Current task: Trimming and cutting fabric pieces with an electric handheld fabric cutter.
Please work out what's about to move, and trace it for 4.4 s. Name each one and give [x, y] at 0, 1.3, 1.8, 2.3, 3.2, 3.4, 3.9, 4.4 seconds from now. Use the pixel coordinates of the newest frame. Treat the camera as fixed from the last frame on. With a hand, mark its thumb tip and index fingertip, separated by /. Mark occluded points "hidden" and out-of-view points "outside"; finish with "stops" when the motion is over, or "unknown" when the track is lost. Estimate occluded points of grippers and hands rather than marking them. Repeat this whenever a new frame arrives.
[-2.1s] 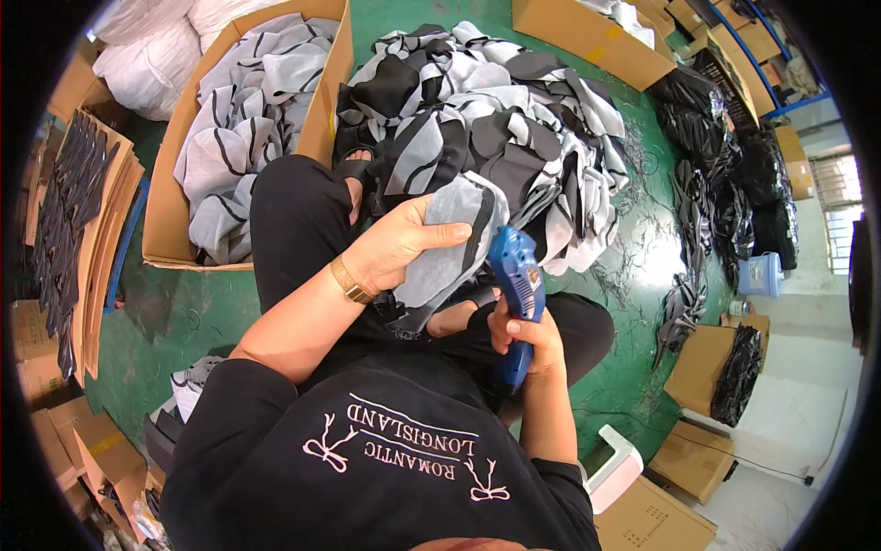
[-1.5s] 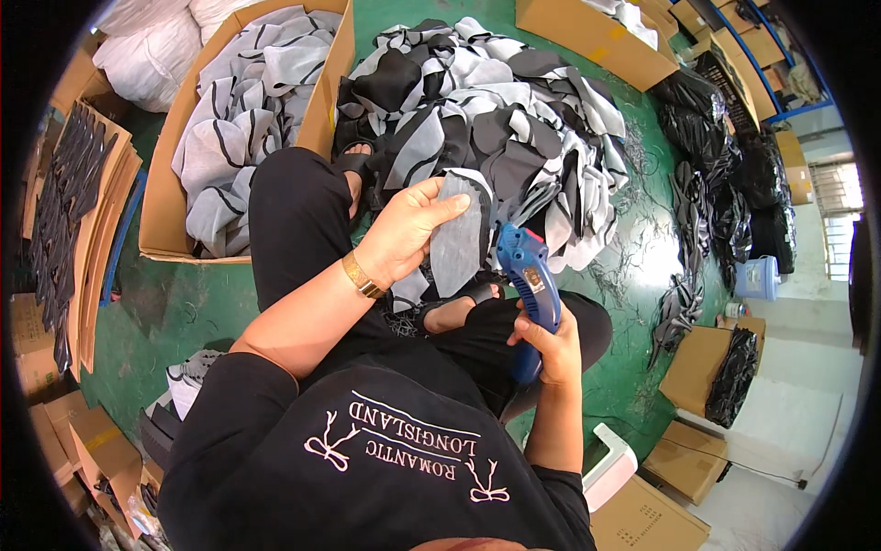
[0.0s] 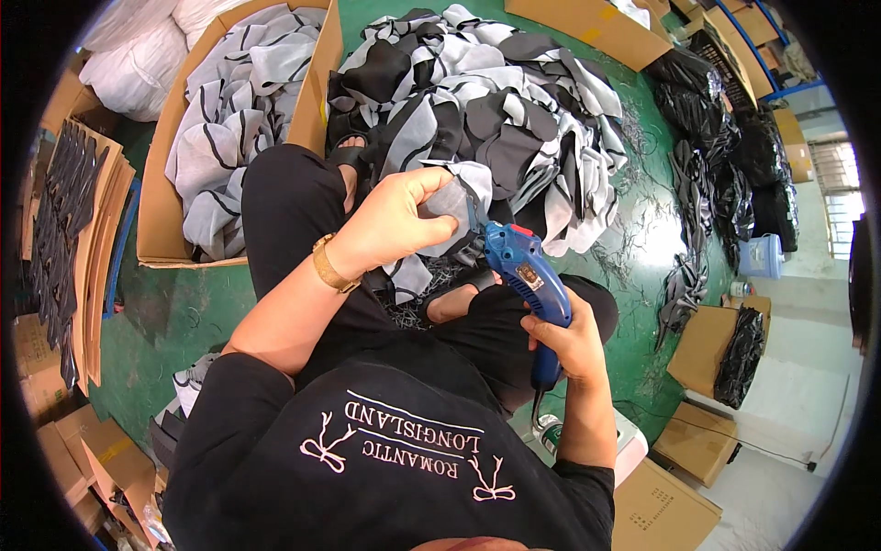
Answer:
blue electric fabric cutter: [540, 287] [504, 232] [521, 228] [516, 230] [525, 283] [532, 283] [548, 295] [553, 254]
grey fabric piece with black stripes: [458, 207] [465, 285] [453, 215] [457, 221] [440, 189] [442, 191] [454, 202] [466, 223]
left hand: [451, 227]/[460, 209] [478, 220]/[498, 223] [430, 175]/[462, 182] [456, 196]/[469, 188] [462, 197]/[465, 183] [465, 201]/[467, 182] [461, 219]/[473, 213] [470, 246]/[489, 228]
right hand: [524, 321]/[528, 297] [488, 279]/[501, 253] [509, 276]/[517, 255] [507, 278]/[515, 253] [511, 324]/[514, 303] [516, 324]/[519, 301] [535, 332]/[536, 308] [532, 294]/[535, 273]

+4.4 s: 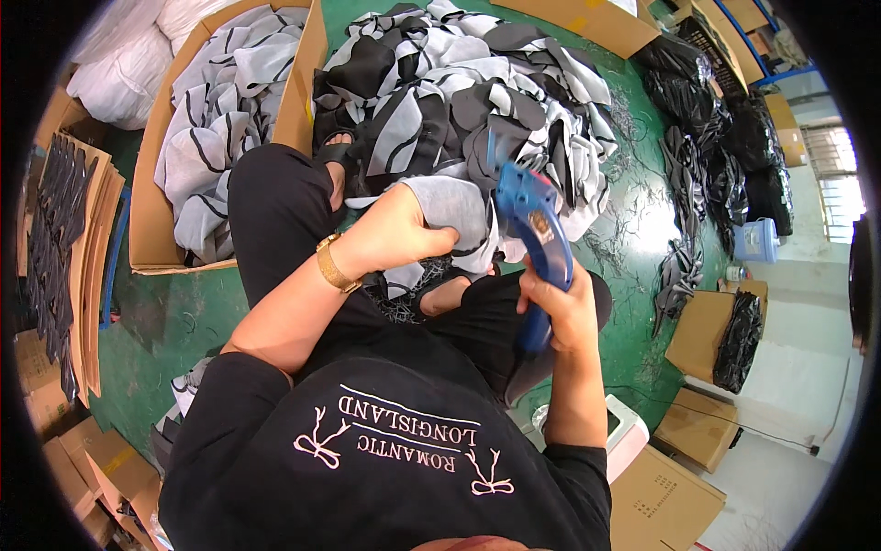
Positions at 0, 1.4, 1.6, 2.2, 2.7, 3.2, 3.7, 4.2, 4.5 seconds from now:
blue electric fabric cutter: [542, 241] [529, 267] [531, 213] [520, 266] [511, 275] [513, 275] [514, 278] [563, 230] [572, 202]
grey fabric piece with black stripes: [452, 214] [456, 215] [469, 231] [437, 218] [433, 219] [433, 239] [431, 249] [398, 188] [197, 116]
left hand: [457, 236]/[476, 218] [468, 224]/[476, 205] [478, 249]/[486, 229] [436, 193]/[444, 185] [440, 199]/[446, 189] [439, 219]/[446, 208] [433, 239]/[444, 230] [338, 164]/[345, 147] [172, 135]/[170, 122]
right hand: [522, 283]/[525, 261] [519, 301]/[513, 288] [507, 252]/[518, 236] [509, 301]/[513, 283] [499, 312]/[504, 289] [503, 314]/[505, 293] [504, 316]/[505, 294] [546, 257]/[540, 241] [561, 227]/[551, 214]

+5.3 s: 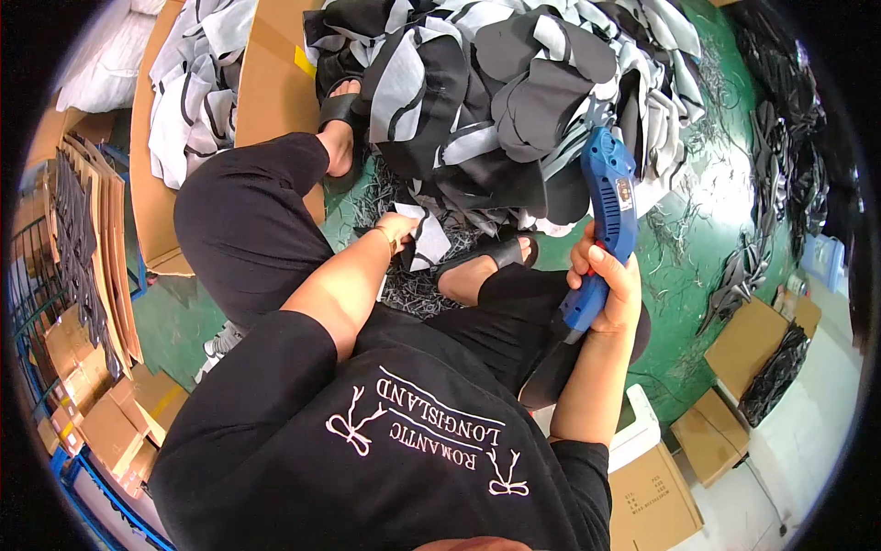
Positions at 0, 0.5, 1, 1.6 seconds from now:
blue electric fabric cutter: [611, 218] [561, 212] [558, 221] [483, 236]
grey fabric piece with black stripes: [424, 238] [474, 282] [452, 335] [342, 305]
left hand: [419, 220]/[417, 219] [495, 231]/[505, 228] [415, 337]/[443, 309] [355, 227]/[398, 209]
right hand: [595, 250]/[588, 227] [530, 262]/[543, 214] [530, 250]/[542, 218] [451, 276]/[476, 240]

